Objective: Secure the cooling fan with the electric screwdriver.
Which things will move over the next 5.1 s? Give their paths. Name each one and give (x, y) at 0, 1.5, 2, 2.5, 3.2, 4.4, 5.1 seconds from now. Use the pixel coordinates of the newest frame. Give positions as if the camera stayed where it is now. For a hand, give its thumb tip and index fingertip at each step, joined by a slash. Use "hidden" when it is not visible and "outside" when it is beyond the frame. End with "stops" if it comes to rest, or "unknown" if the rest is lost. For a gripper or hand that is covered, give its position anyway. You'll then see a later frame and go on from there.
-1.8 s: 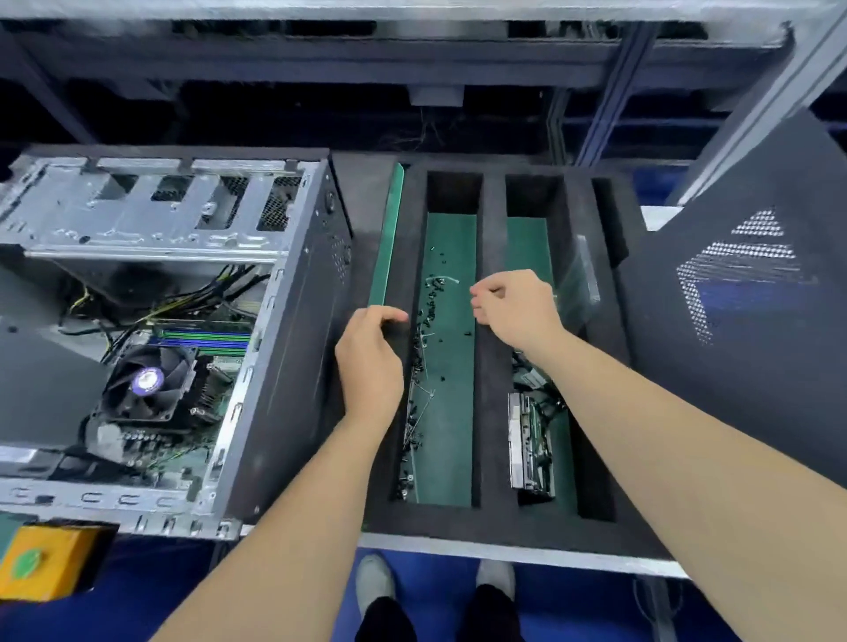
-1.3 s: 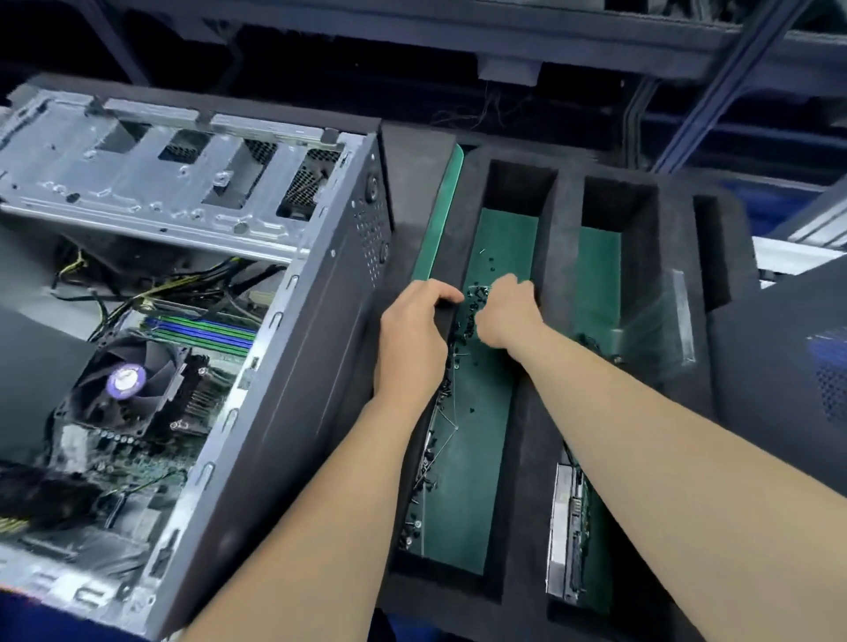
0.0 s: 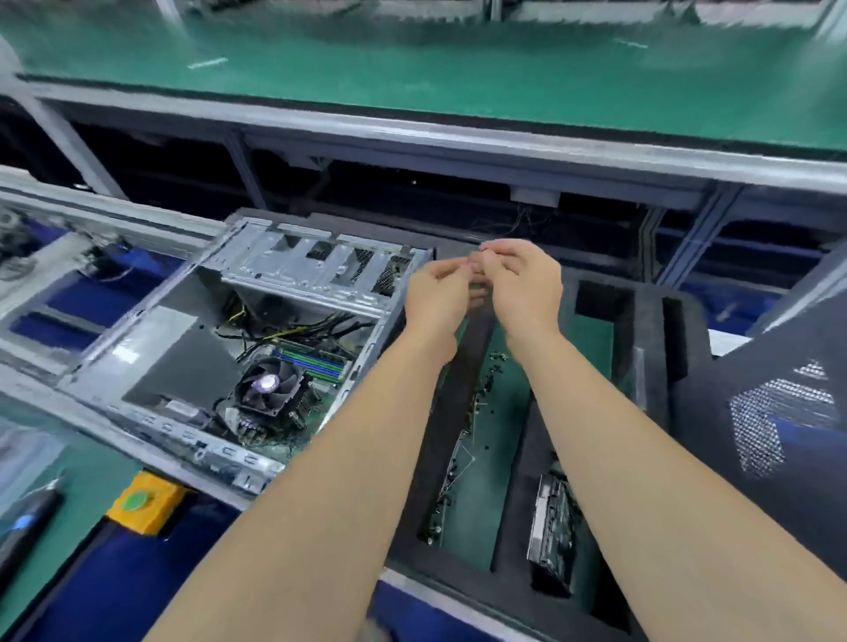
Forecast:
black electric screwdriver: (23, 527) (33, 570) outside (43, 614) outside (200, 602) (162, 622)
small screw: (476, 263) hidden outside outside (72, 541) (138, 470) (90, 492)
left hand: (471, 267)/(477, 267) outside outside (1, 457)/outside (111, 514)/(109, 531) (185, 417)/(204, 438) (181, 418)/(192, 437)
right hand: (485, 255)/(481, 248) outside/(41, 512) outside outside outside/(48, 625) (101, 555)/(127, 562) (60, 580)/(80, 575)

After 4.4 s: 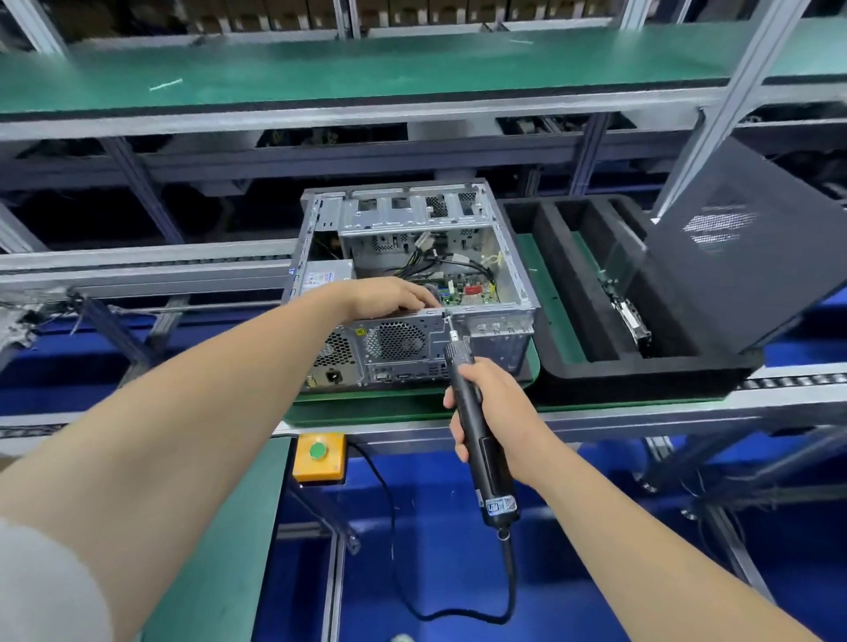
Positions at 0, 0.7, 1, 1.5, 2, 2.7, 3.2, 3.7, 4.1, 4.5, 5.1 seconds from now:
black electric screwdriver: (478, 429) (463, 447) (457, 447) (455, 428) (446, 430) (444, 425) (448, 424) (445, 437) stops
small screw: (447, 316) (437, 329) (430, 321) (435, 311) (433, 317) (434, 308) (433, 311) (426, 323) (426, 324) (423, 330) (423, 321)
left hand: (421, 305)/(440, 316) (418, 307)/(439, 312) (425, 300)/(434, 316) (437, 306)/(437, 327) (439, 312)/(441, 319) (436, 301)/(439, 311) (435, 301)/(434, 321) (411, 307)/(423, 315) (408, 308)/(414, 317) (409, 305)/(428, 309) (422, 313)/(432, 317)
right hand: (453, 372)/(448, 392) (443, 388)/(440, 394) (438, 386)/(435, 384) (437, 368)/(432, 364) (430, 369)/(426, 374) (430, 363)/(425, 368) (431, 363)/(426, 366) (428, 379)/(425, 392) (426, 379)/(423, 391) (427, 387)/(420, 391) (424, 381)/(417, 377)

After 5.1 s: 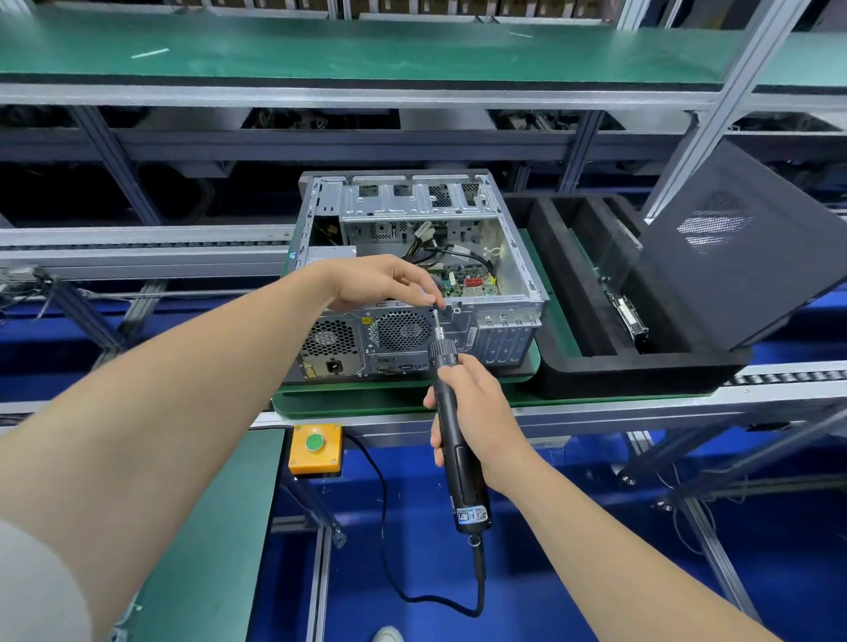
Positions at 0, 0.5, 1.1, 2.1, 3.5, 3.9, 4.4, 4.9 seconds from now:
left hand: (432, 302)/(441, 307) (428, 308)/(426, 313) (430, 307)/(425, 313) (428, 306)/(423, 313) (421, 293)/(441, 300) (404, 300)/(424, 305) (396, 300)/(414, 304) (399, 300)/(415, 304)
right hand: (438, 371)/(430, 367) (436, 371)/(431, 379) (442, 374)/(443, 354) (441, 375)/(441, 354) (418, 430)/(423, 381) (419, 443)/(425, 355) (420, 446)/(433, 340) (419, 447)/(437, 330)

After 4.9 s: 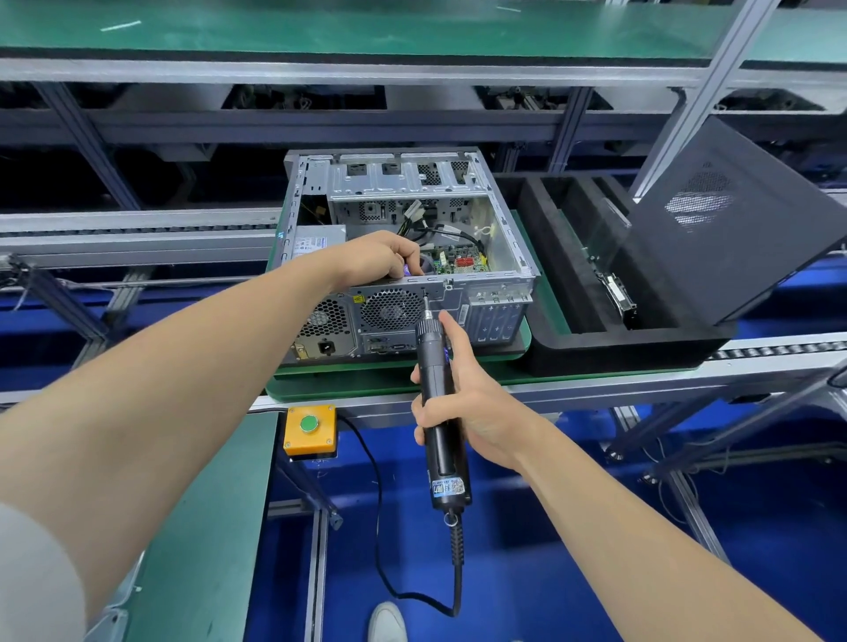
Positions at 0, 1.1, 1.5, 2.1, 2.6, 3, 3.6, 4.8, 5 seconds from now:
left hand: (390, 278)/(407, 282) (415, 290)/(413, 284) (422, 293)/(411, 284) (423, 296)/(409, 285) (422, 294)/(410, 284) (422, 295)/(410, 282) (422, 296)/(408, 281) (425, 285)/(412, 284) (426, 285)/(411, 283)

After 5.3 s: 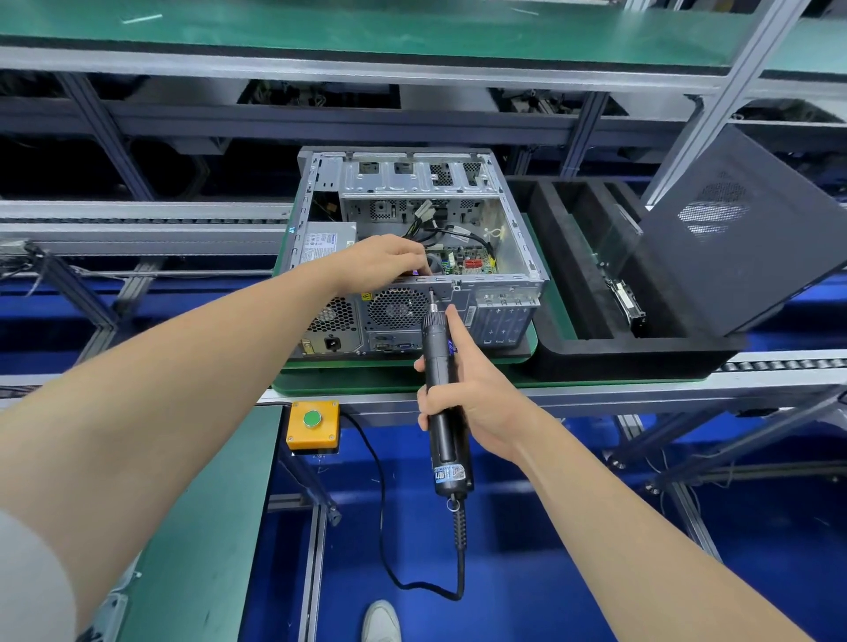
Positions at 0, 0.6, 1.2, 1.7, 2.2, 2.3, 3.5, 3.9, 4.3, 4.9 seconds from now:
black electric screwdriver: (443, 402) (442, 399) (469, 412) (463, 410) (461, 391) (457, 392) (454, 398) (457, 407) (458, 412) (451, 414)
small screw: (431, 291) (430, 289) (446, 298) (437, 291) (438, 270) (437, 272) (438, 279) (441, 290) (438, 298) (432, 301)
left hand: (425, 257)/(421, 283) (420, 268)/(416, 284) (418, 271)/(430, 285) (425, 267)/(437, 276) (435, 266)/(435, 282) (433, 267)/(425, 284) (442, 264)/(438, 282) (430, 270)/(441, 274) (414, 273)/(423, 284) (401, 277)/(419, 282)
right hand: (419, 414)/(440, 304) (417, 406)/(439, 302) (428, 380)/(448, 313) (429, 385)/(442, 308) (428, 368)/(441, 290) (425, 367)/(439, 289) (424, 404)/(443, 291) (429, 407)/(443, 305) stops

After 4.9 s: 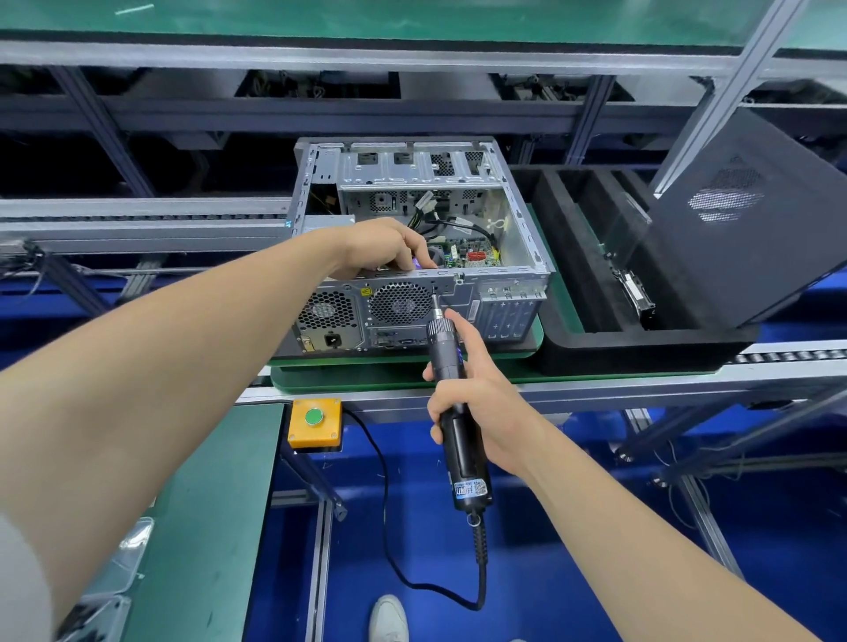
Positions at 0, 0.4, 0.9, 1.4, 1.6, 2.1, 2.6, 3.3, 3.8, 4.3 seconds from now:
left hand: (402, 271)/(421, 276) (394, 269)/(418, 274) (407, 272)/(416, 275) (416, 275)/(422, 274) (416, 276)/(422, 276) (418, 276)/(430, 276) (421, 286)/(424, 278) (435, 290)/(421, 277) stops
right hand: (430, 412)/(433, 311) (429, 410)/(433, 309) (432, 412)/(434, 309) (432, 407)/(433, 306) (430, 407)/(432, 305) (431, 408)/(433, 304) (433, 407)/(432, 305) (433, 407)/(432, 305) (430, 412)/(441, 296) (434, 410)/(439, 295)

